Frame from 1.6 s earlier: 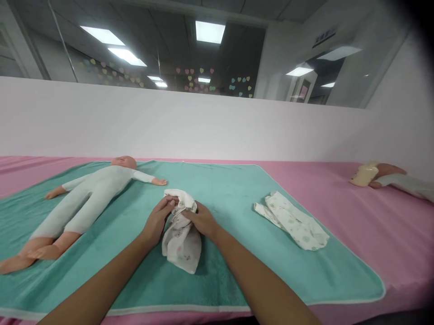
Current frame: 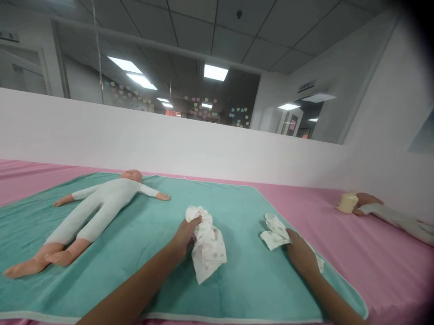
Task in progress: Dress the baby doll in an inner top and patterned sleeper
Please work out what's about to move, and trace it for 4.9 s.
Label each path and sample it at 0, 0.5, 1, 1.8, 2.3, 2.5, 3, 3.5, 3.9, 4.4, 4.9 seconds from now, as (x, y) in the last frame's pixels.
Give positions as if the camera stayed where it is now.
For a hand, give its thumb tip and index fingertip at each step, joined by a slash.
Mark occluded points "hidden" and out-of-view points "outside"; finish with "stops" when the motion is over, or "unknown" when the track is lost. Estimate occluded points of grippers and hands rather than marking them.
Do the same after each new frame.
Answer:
white patterned baby garment: (205, 244) (276, 236) (279, 237) (283, 239) stops
white patterned long-sleeved baby top: (285, 237) (274, 223) (261, 207) (186, 209) (195, 205) (198, 206) (193, 204) (233, 224) (226, 232) (203, 229) (212, 225)
left hand: (204, 215)/(204, 215) (263, 241)/(257, 225) (186, 212)/(193, 210) (174, 203)/(175, 204) (161, 200)/(161, 199) (162, 201)/(163, 198) (148, 192)/(154, 188) (223, 205)/(223, 207) (193, 223)/(193, 214) (175, 199)/(177, 195) (178, 200)/(179, 208)

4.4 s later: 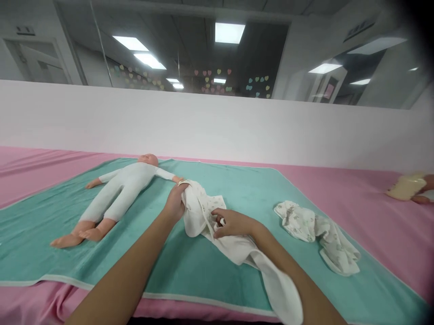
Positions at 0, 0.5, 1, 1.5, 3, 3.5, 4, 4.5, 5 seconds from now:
white patterned long-sleeved baby top: (220, 230) (231, 227) (202, 248) hidden (259, 281) outside (219, 222) (218, 204) (219, 203)
left hand: (189, 183)/(191, 179) (191, 186)/(193, 194) unknown
right hand: (216, 239)/(210, 218) (245, 222)/(247, 223) (331, 206)/(325, 224) (344, 256)/(332, 283) (324, 287)/(326, 247) (339, 308)/(349, 306) (248, 189)/(253, 196) (238, 189)/(239, 185) (242, 204)/(234, 195)

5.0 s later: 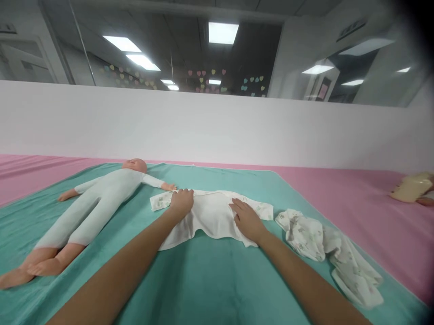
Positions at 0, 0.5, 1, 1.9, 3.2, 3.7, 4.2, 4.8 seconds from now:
left hand: (189, 197)/(190, 197) (207, 202)/(212, 198) (205, 198)/(202, 189) (203, 195)/(202, 190) (193, 216)/(193, 206) (185, 236)/(194, 226) (174, 228)/(176, 234) (213, 211)/(215, 204)
right hand: (238, 215)/(229, 204) (212, 220)/(209, 207) (221, 198)/(223, 194) (211, 198)/(216, 191) (229, 215)/(236, 206) (214, 228)/(213, 215) (200, 254)/(193, 232) (217, 223)/(215, 208)

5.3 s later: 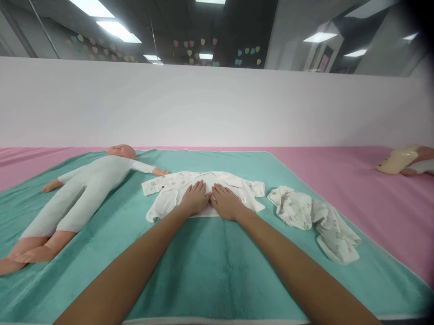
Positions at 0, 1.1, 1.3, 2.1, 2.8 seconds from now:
left hand: (210, 194)/(206, 185) (201, 188)/(195, 181) (198, 190)/(193, 183) (196, 191)/(195, 186) (196, 204)/(196, 192)
right hand: (211, 199)/(212, 187) (213, 190)/(222, 181) (216, 192)/(224, 183) (211, 181)/(217, 175) (219, 208)/(224, 194)

